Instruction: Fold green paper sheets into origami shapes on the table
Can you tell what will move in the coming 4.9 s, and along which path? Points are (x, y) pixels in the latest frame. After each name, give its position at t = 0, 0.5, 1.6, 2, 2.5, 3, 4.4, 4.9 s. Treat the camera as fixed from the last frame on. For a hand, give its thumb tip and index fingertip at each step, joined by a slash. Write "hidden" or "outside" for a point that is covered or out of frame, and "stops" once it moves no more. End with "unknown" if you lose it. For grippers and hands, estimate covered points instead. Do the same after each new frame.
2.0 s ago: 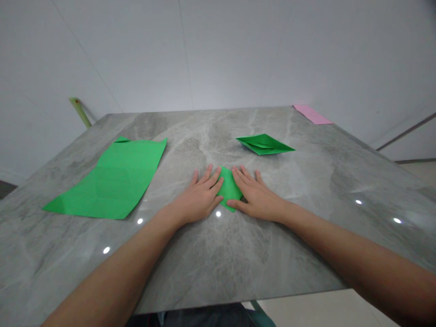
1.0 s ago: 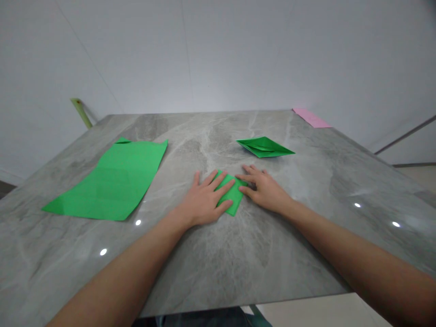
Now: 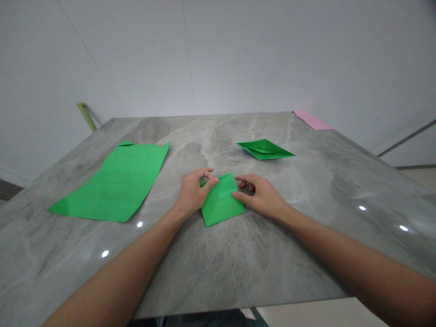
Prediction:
green paper folded into a small square: (222, 200) (227, 176) (232, 173) (235, 185) (233, 188) (228, 196) (231, 210) (233, 219)
left hand: (216, 180)/(213, 183) (226, 180)/(226, 182) (230, 184)/(227, 191) (230, 193)/(224, 203) (231, 197)/(224, 204) (222, 182)/(218, 184) (226, 203)/(220, 211) (230, 211)/(215, 216)
right hand: (234, 194)/(233, 186) (241, 177)/(245, 189) (234, 182)/(236, 191) (231, 193)/(230, 185) (245, 170)/(245, 175) (230, 195)/(228, 194) (227, 201)/(229, 203) (228, 194)/(231, 200)

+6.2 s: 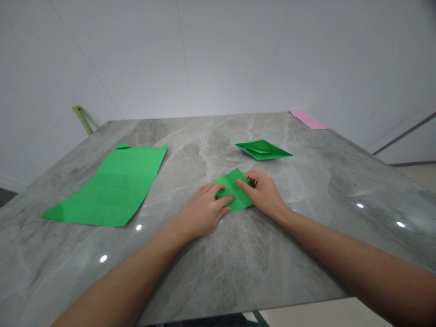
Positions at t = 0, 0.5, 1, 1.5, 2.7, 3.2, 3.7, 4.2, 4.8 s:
left hand: (227, 207)/(233, 199) (218, 202)/(232, 196) (218, 204)/(232, 195) (221, 201)/(217, 182) (219, 213)/(210, 176) (213, 212)/(212, 178) (213, 210)/(217, 178) (213, 210)/(215, 177) (221, 206)/(214, 177)
right hand: (238, 181)/(241, 186) (236, 185)/(236, 189) (233, 189)/(234, 194) (235, 194)/(218, 184) (238, 202)/(215, 194) (236, 202)/(216, 194) (237, 203)/(216, 194) (234, 203)/(214, 196) (234, 204)/(216, 197)

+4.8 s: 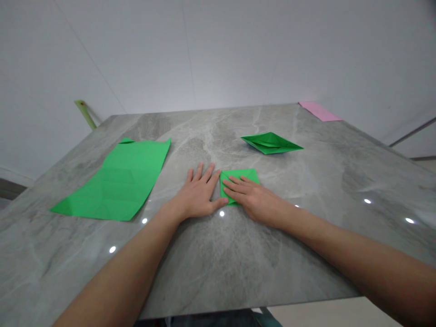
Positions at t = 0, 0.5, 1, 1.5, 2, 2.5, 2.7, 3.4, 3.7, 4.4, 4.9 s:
green paper folded into a small square: (240, 185) (234, 181) (235, 189) (235, 198) (243, 200) (242, 200) (242, 200) (243, 201) (249, 207) stops
left hand: (228, 201)/(219, 171) (226, 197)/(219, 185) (242, 214)/(227, 214) (240, 203)/(235, 209) (228, 194)/(226, 199) (225, 192)/(224, 198) (224, 193)/(223, 195) (223, 204)/(229, 193) (230, 215)/(236, 188) (227, 218)/(234, 176) (230, 220)/(237, 175)
right hand: (240, 199)/(221, 192) (249, 185)/(239, 166) (250, 171)/(248, 180) (236, 189)/(246, 200) (237, 186)/(249, 196) (236, 182)/(246, 192) (236, 182)/(247, 191) (236, 185)/(248, 191) (236, 192)/(248, 196) (234, 189)/(243, 193) (233, 188)/(238, 190)

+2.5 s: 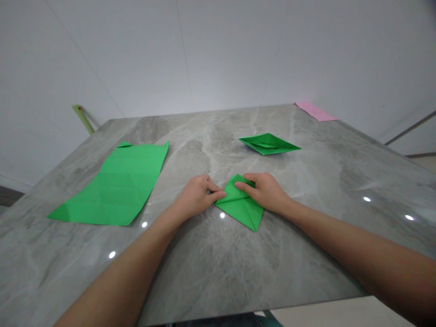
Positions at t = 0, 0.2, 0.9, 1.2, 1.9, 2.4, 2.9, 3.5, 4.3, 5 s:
green paper folded into a small square: (241, 202) (241, 202) (243, 203) (249, 209) (248, 207) (247, 207) (246, 206) (245, 206) (238, 196) (238, 200)
left hand: (224, 194)/(224, 200) (224, 195)/(223, 198) (223, 207)/(228, 195) (230, 217)/(235, 190) (227, 220)/(233, 178) (230, 222)/(236, 177) (227, 221)/(236, 203) (229, 215)/(237, 203) (228, 219)/(230, 201) (228, 224)/(236, 193)
right hand: (235, 183)/(245, 194) (235, 184)/(246, 193) (235, 186)/(247, 193) (235, 194)/(247, 198) (233, 191)/(243, 195) (232, 190)/(237, 192) (236, 186)/(240, 189) (234, 186)/(237, 188) (238, 182)/(242, 173) (239, 183)/(242, 178)

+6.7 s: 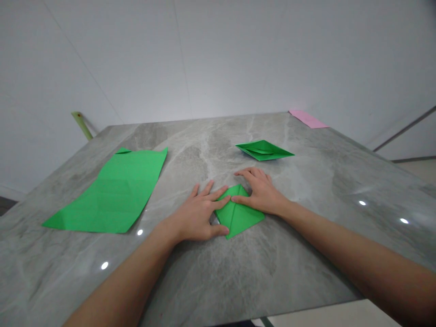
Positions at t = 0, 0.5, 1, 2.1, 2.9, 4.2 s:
left hand: (227, 235)/(234, 196) (225, 221)/(233, 199) (224, 227)/(234, 200) (223, 225)/(234, 198) (221, 211)/(234, 198) (220, 187)/(218, 178)
right hand: (232, 198)/(235, 175) (229, 206)/(232, 175) (229, 203)/(234, 173) (232, 200)/(240, 170) (227, 216)/(231, 176) (236, 189)/(242, 194)

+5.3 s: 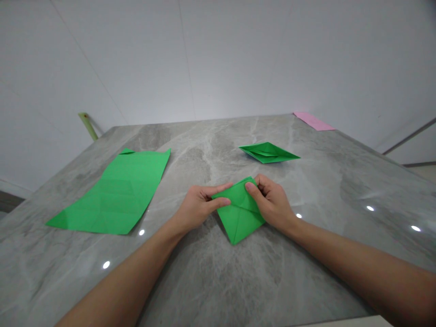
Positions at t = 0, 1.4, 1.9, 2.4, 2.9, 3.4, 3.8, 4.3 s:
green paper folded into a small square: (240, 209) (240, 212) (241, 226) (237, 212) (240, 213) (240, 218) (243, 220) (237, 198)
left hand: (232, 202)/(234, 185) (227, 195)/(219, 214) (234, 206)/(223, 224) (228, 197)/(218, 215) (231, 199)/(219, 215) (234, 201)/(225, 218) (240, 214)/(231, 225) (230, 195)/(227, 208)
right hand: (246, 184)/(255, 195) (241, 186)/(244, 185) (236, 196)/(243, 204) (242, 189)/(245, 192) (241, 190)/(247, 196) (240, 191)/(245, 199) (239, 193)/(244, 200) (243, 192)/(239, 194)

